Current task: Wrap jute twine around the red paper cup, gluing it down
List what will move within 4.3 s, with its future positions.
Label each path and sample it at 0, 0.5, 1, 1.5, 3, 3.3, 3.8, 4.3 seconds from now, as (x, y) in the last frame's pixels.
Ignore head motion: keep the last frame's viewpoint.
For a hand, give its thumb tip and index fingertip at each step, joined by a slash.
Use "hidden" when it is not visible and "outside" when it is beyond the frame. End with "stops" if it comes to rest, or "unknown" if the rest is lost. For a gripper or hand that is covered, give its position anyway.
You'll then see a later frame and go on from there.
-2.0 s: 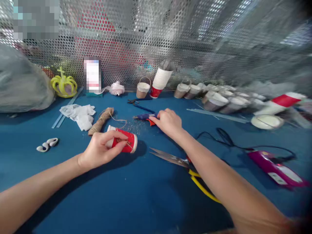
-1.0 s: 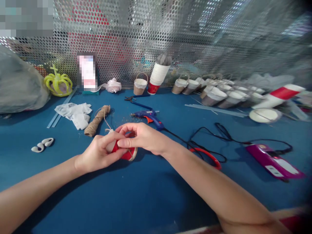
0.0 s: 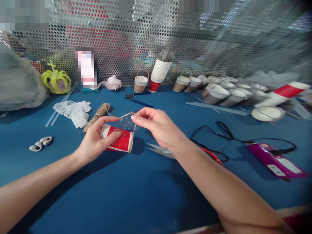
red paper cup: (117, 138) (118, 139) (117, 139) (117, 139) (111, 132) stops
jute twine strand: (129, 114) (129, 116) (127, 119) (126, 121) (124, 127) stops
left hand: (122, 132)/(117, 121) (122, 134)/(117, 123) (122, 136)/(117, 124) (120, 137)/(116, 126) (115, 123)/(109, 118) stops
right hand: (130, 117)/(137, 121) (129, 118)/(135, 122) (127, 120)/(134, 125) (126, 122)/(133, 127) (127, 135)/(127, 137) stops

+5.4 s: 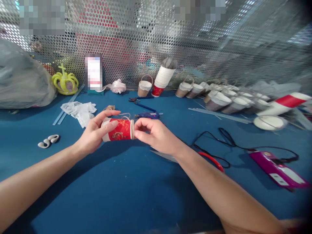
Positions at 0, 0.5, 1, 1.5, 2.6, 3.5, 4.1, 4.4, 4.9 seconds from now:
red paper cup: (118, 129) (122, 136) (123, 139) (122, 137) (122, 138) (122, 138) (122, 141) stops
blue hot glue gun: (152, 116) (152, 116) (152, 116) (153, 118) (165, 137) (164, 142) (165, 139) stops
jute twine strand: (129, 117) (123, 121) (119, 122) (116, 122) (120, 123) stops
left hand: (119, 122)/(119, 115) (126, 136)/(128, 126) (126, 138)/(129, 132) (125, 136)/(125, 132) (127, 136)/(127, 134) (128, 136)/(126, 133) (126, 140)/(127, 136) stops
right hand: (134, 133)/(135, 134) (136, 128)/(127, 129) (134, 124)/(122, 127) (157, 123)/(160, 120) (160, 147)/(174, 158) (162, 149)/(171, 156) (161, 148)/(166, 155) (159, 146)/(170, 156) (161, 145)/(163, 150)

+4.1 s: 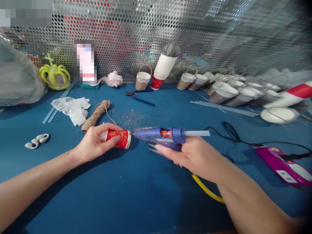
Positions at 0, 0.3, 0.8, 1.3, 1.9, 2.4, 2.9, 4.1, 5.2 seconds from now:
right hand: (158, 147)/(163, 155) (156, 145)/(168, 155) (158, 143)/(160, 149) (161, 145)/(162, 149) (161, 149)/(171, 158) (159, 143)/(164, 152) (160, 150)/(164, 155) (156, 142)/(157, 146) (161, 146)/(161, 150)

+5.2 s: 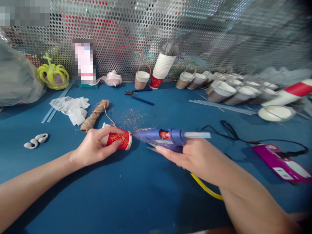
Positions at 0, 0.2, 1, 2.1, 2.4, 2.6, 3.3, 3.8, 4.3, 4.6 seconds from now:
blue hot glue gun: (162, 137) (162, 138) (162, 142) (158, 132) (160, 136) (161, 139) (163, 141) (155, 107) (151, 111) (151, 111)
left hand: (119, 141)/(122, 135) (119, 139)/(121, 133) (119, 138)/(120, 132) (120, 143)/(123, 137) (119, 140)/(121, 134) (120, 139)/(120, 133) (120, 136)/(119, 132) (117, 141)/(121, 134) (120, 149)/(125, 142) (120, 150)/(126, 145)
right hand: (160, 146)/(161, 150) (161, 147)/(162, 151) (161, 149)/(165, 157) (155, 141)/(163, 150) (159, 144)/(163, 150) (160, 146)/(164, 153) (160, 151)/(167, 158) (152, 110)/(158, 118) (124, 116)/(125, 126) (114, 129)/(116, 130)

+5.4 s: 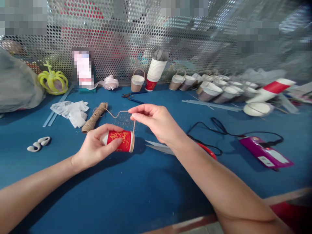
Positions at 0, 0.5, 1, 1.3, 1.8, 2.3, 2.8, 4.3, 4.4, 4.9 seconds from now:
red paper cup: (118, 140) (118, 141) (118, 141) (118, 141) (118, 140) (117, 139) (111, 130) (111, 130) (111, 130) (117, 127)
jute twine strand: (128, 112) (126, 115) (125, 118) (124, 119) (123, 121) (123, 122) (124, 121) (124, 124) (124, 123) (127, 111)
left hand: (121, 139)/(122, 133) (121, 141)/(122, 135) (120, 143)/(123, 137) (119, 144)/(122, 137) (119, 144)/(122, 137) (119, 140)/(119, 136) (114, 124)/(113, 122) (115, 124)/(113, 122) (114, 125)/(113, 122) (117, 139)/(117, 120)
right hand: (131, 114)/(129, 112) (130, 118)/(128, 116) (130, 121)/(126, 120) (129, 122)/(125, 121) (128, 125)/(124, 124) (127, 126)/(123, 124) (126, 129)/(127, 133) (126, 134)/(128, 135) (125, 134)/(128, 134) (133, 120)/(135, 125)

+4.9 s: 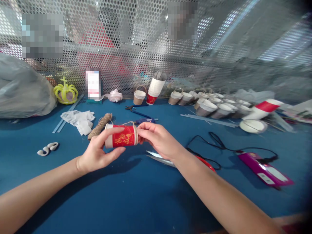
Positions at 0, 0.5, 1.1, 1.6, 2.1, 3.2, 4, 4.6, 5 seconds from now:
red paper cup: (122, 136) (122, 143) (123, 146) (123, 148) (122, 148) (122, 146) stops
blue hot glue gun: (147, 122) (147, 122) (147, 122) (147, 122) (147, 122) (152, 129) (157, 140) (158, 143) (158, 145)
jute twine strand: (131, 122) (129, 130) (125, 137) (120, 136) (118, 135) stops
left hand: (121, 147)/(122, 130) (125, 144)/(127, 134) (124, 149)/(130, 139) (124, 148)/(129, 142) (123, 149)/(128, 146) (123, 148)/(127, 145) stops
right hand: (136, 130)/(137, 135) (134, 135)/(136, 143) (138, 135)/(125, 139) (137, 135)/(124, 139) (134, 135)/(122, 140) (151, 140)/(151, 139) (153, 151)/(162, 159) (154, 154)/(162, 160) (155, 154)/(163, 160)

